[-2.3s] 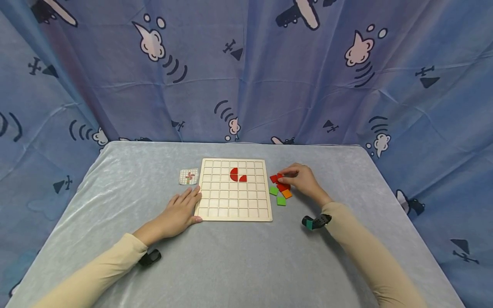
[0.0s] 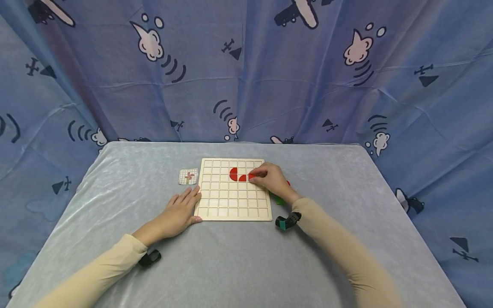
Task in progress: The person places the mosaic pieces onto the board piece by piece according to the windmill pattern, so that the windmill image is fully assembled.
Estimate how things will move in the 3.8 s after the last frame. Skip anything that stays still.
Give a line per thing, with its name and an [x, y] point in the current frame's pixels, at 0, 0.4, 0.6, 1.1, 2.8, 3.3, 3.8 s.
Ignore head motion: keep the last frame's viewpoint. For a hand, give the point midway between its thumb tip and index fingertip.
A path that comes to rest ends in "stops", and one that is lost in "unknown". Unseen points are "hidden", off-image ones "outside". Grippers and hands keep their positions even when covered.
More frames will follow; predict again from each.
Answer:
right hand: [258, 176] [257, 177] [257, 177] [257, 177] [257, 176] [265, 169] [284, 166]

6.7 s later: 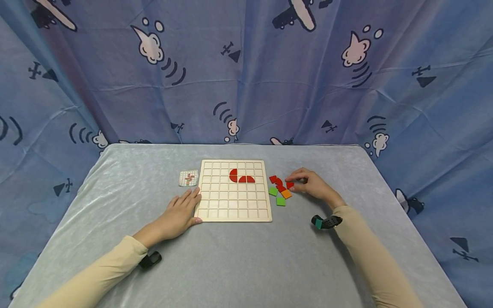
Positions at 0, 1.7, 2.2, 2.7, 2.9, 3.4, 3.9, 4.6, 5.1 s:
red quarter-circle mosaic piece: [290, 184] [287, 183] [276, 181] [259, 181] [250, 180] [233, 182] [227, 183] stops
right hand: [295, 185] [295, 183] [284, 182] [267, 182] [259, 183] [241, 185] [236, 185] stops

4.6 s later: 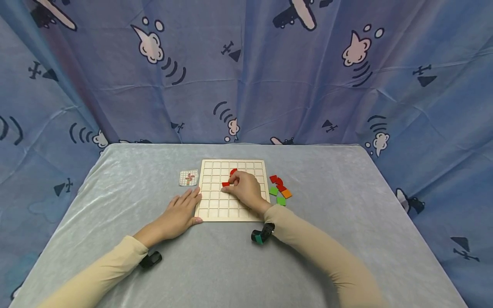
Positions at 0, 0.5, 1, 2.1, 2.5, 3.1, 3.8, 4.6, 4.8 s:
right hand: [234, 186] [234, 186] [235, 185] [234, 185] [235, 185] [235, 185] [236, 184] [258, 176] [270, 170]

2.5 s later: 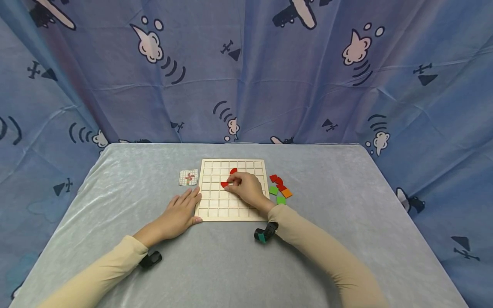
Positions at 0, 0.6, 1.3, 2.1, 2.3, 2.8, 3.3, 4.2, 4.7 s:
right hand: [235, 184] [235, 184] [236, 184] [258, 176] [270, 169] [281, 169] [282, 173] stops

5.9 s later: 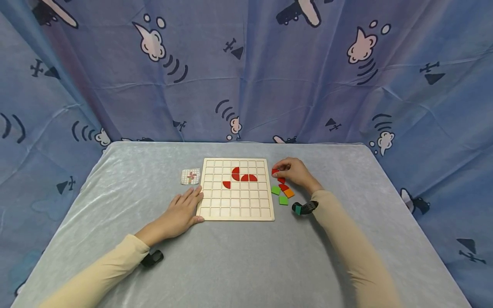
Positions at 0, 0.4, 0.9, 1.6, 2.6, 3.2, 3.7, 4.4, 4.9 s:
red quarter-circle mosaic piece: [276, 171] [276, 170] [276, 172] [265, 176] [242, 184] [238, 183] stops
right hand: [281, 172] [281, 172] [281, 173] [270, 176] [247, 184] [242, 184] stops

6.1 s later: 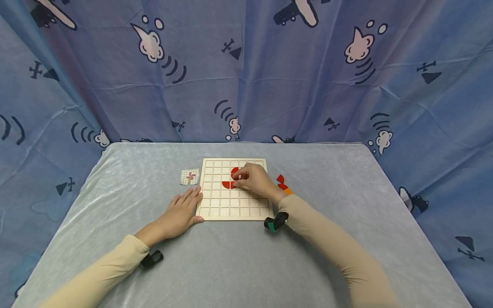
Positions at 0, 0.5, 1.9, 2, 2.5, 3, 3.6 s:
right hand: [242, 181] [259, 169] [290, 175] stops

